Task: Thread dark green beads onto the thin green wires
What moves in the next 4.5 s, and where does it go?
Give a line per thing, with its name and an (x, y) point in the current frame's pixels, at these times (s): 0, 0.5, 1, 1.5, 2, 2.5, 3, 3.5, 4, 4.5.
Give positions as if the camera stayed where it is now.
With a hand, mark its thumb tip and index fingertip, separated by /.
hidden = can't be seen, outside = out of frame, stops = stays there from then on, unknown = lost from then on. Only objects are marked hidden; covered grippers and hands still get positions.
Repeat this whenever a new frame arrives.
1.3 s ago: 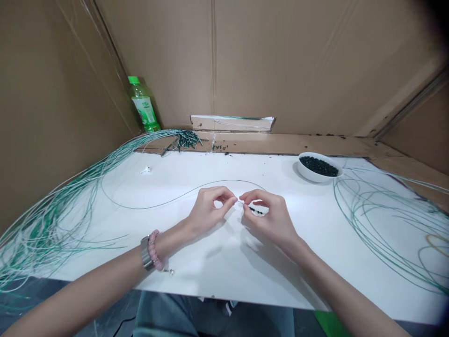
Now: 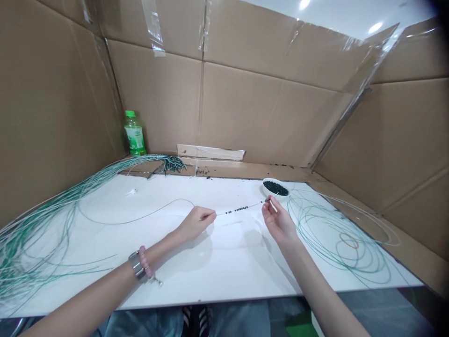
thin green wire with dark beads: (181, 198) (179, 194) (179, 196) (181, 193) (184, 189) (185, 189) (187, 203) (181, 196) stops
left hand: (215, 216)/(202, 220) (213, 220)/(211, 228) (218, 217)/(202, 222) (215, 224)/(204, 227) (213, 223)/(207, 229) (222, 218)/(203, 224) (237, 238)/(239, 253) (228, 225)/(223, 235) stops
right hand: (270, 197)/(272, 197) (263, 209)/(266, 207) (264, 213)/(265, 212) (260, 217)/(262, 217) (258, 222)/(258, 222) (251, 227)/(253, 230) (250, 218)/(250, 220) (228, 219)/(228, 223) (227, 219)/(224, 224) (225, 220)/(227, 221)

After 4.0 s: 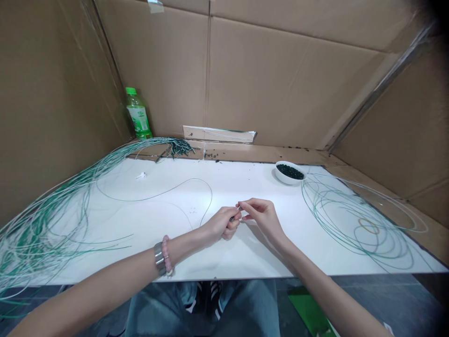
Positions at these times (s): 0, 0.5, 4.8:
right hand: (241, 203)/(237, 208) (239, 204)/(240, 205) (353, 191)/(351, 188)

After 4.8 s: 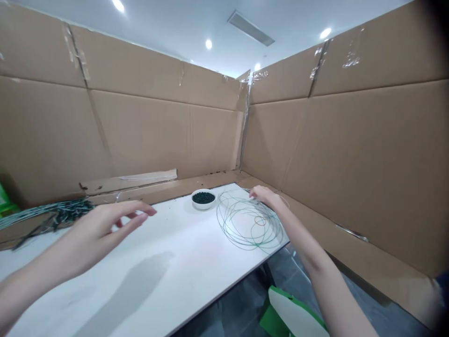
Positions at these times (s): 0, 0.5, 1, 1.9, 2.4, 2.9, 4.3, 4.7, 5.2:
thin pale green wire: hidden hidden (248, 192) (261, 123) (263, 80) (266, 21) outside (170, 77) (78, 151)
right hand: (249, 198)/(249, 196) (247, 209)/(246, 204) (244, 195)/(245, 198) (258, 121)/(257, 123) unknown

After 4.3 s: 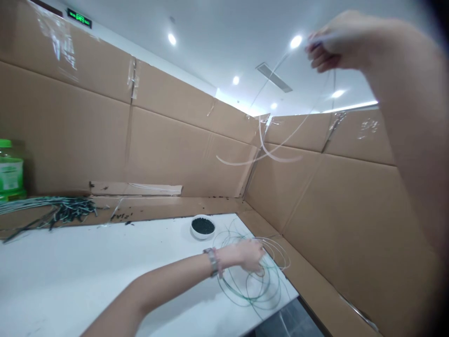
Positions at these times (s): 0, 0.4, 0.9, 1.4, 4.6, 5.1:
thin pale green wire: (291, 51) (219, 140) (155, 192) (128, 195) (107, 297) (107, 297)
left hand: (262, 277)/(263, 262) (163, 146)/(177, 147) (117, 215)/(100, 243) (15, 238)/outside unknown
right hand: (303, 48)/(306, 56) (224, 143)/(243, 145) (170, 183)/(193, 194) (185, 184)/(197, 192) unknown

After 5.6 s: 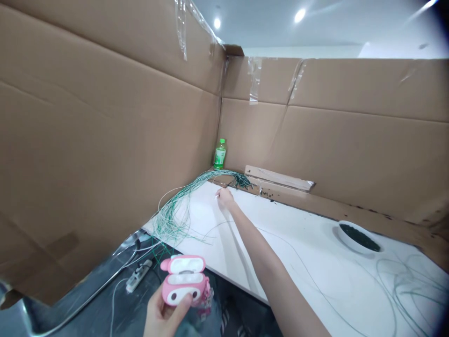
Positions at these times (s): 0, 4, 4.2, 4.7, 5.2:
thin pale green wire: (288, 245) (342, 324) (330, 314) (299, 254) (302, 264)
left hand: (191, 287)/(186, 279) (324, 252)/(323, 257) (317, 206)/(325, 210) (310, 185)/(309, 190) (304, 199)/(305, 204)

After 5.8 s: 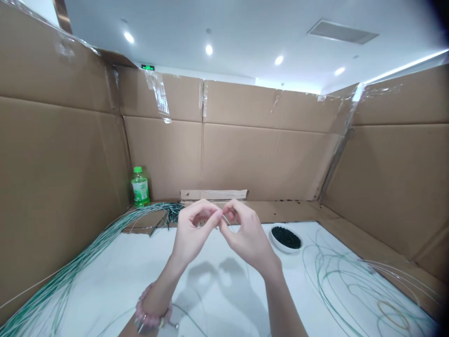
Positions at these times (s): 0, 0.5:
thin pale green wire: (247, 276) (249, 301)
right hand: (223, 217)/(225, 220) (219, 211)/(203, 204)

